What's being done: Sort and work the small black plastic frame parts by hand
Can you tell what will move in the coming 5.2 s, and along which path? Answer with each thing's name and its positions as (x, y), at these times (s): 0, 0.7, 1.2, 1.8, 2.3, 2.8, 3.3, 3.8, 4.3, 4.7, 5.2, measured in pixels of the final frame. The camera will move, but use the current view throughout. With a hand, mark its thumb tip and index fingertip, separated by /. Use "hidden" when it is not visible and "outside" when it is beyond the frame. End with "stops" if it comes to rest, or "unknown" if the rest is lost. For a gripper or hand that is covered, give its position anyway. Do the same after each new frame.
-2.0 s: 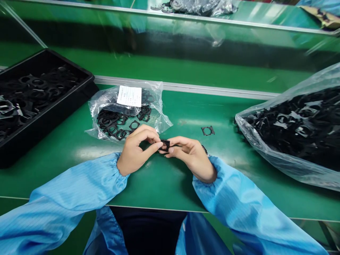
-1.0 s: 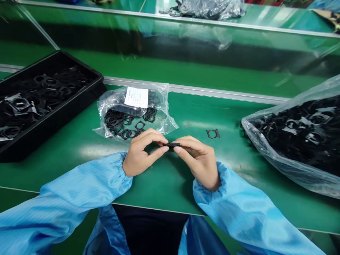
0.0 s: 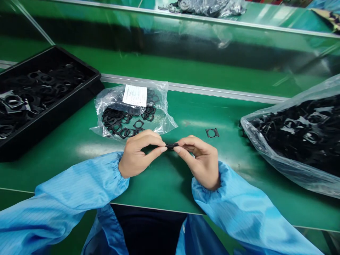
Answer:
left hand: (167, 146)/(165, 147) (167, 143)/(163, 143) (165, 139)/(160, 137) (166, 146)/(161, 147) (166, 147)/(164, 148) (160, 144)/(166, 150) (166, 149)/(166, 144) (165, 146)/(165, 146) (167, 143)/(166, 144) (167, 142)/(164, 145) (168, 144)/(165, 146)

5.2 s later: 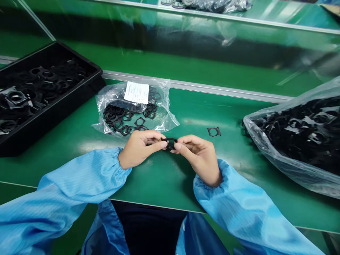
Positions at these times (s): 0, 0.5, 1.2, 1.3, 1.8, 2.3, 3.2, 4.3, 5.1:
left hand: (170, 142)/(166, 144) (169, 141)/(168, 144) (170, 141)/(167, 144) (170, 141)/(167, 144) (167, 144)/(165, 146) (168, 148)/(166, 150) (171, 145)/(166, 145) (170, 146)/(168, 145) (169, 147)/(166, 148)
right hand: (173, 144)/(176, 146) (171, 143)/(169, 149) (168, 150)/(169, 147) (169, 150)/(170, 146) (165, 151)/(170, 150) (167, 147)/(172, 155) (165, 154)/(170, 152) (170, 147)/(171, 145) (173, 143)/(175, 147)

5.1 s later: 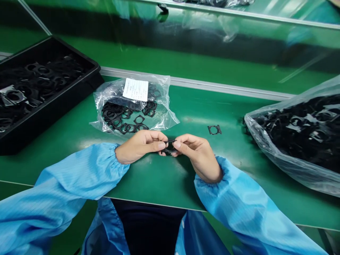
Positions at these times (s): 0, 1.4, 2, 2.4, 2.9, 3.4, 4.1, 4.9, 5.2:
small black plastic frame: (169, 147) (166, 144) (168, 148) (169, 149) (171, 154) (173, 150) (173, 149) (171, 144) (171, 144)
right hand: (173, 142)/(175, 146) (169, 148)/(173, 150) (169, 145)/(174, 152) (172, 147)/(175, 152) (170, 152)/(175, 153) (171, 150)/(170, 149) (171, 151)/(173, 150) (170, 143)/(175, 148) (170, 145)/(176, 150)

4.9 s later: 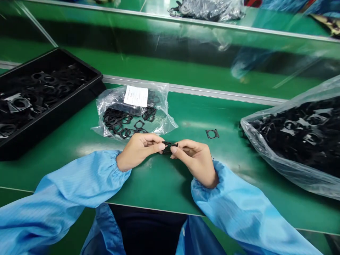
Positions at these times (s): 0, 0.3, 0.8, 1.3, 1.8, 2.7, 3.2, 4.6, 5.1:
right hand: (168, 147)/(173, 152) (168, 149)/(174, 154) (169, 148)/(174, 155) (170, 146)/(175, 151) (169, 146)/(174, 155) (167, 147)/(174, 155) (168, 147)/(174, 155) (168, 156)/(169, 156) (166, 149)/(166, 153)

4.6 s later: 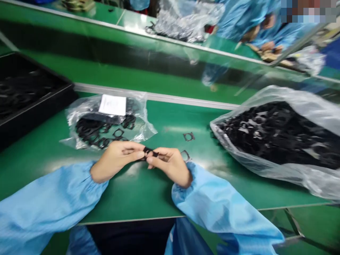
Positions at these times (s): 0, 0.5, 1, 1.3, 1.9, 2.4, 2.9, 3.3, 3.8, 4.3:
small black plastic frame: (150, 154) (146, 151) (147, 150) (145, 150) (144, 155) (144, 149) (146, 149) (144, 151) (142, 152) (142, 154)
left hand: (148, 154)/(146, 152) (144, 149)/(144, 148) (145, 148)/(142, 148) (142, 146)/(144, 149) (143, 147)/(143, 155) (139, 142)/(142, 145) (143, 151)/(140, 144) (141, 151)/(144, 146) (139, 150)/(136, 151) (139, 149)/(139, 151)
right hand: (144, 159)/(147, 160) (143, 152)/(144, 157) (144, 149)/(146, 152) (144, 148)/(147, 158) (143, 153)/(147, 158) (149, 147)/(145, 144) (146, 151)/(149, 144) (146, 152)/(152, 149) (141, 159)/(151, 154) (139, 163)/(150, 157)

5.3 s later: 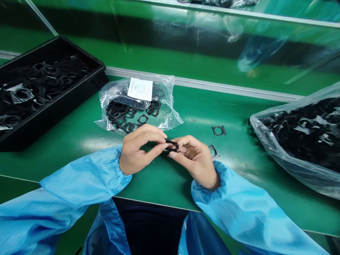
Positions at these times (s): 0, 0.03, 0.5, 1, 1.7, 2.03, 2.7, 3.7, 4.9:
left hand: (168, 142)/(165, 143) (168, 142)/(165, 143) (167, 141)/(166, 140) (169, 144)/(169, 143) (168, 145)/(167, 146) (169, 144)/(171, 142) (169, 138)/(168, 135) (167, 146)/(170, 143) (167, 144)/(168, 140)
right hand: (169, 154)/(178, 150) (169, 154)/(178, 150) (169, 153)/(178, 150) (169, 149)/(176, 149) (177, 145)/(178, 144) (177, 144)/(175, 144) (174, 145)/(174, 138) stops

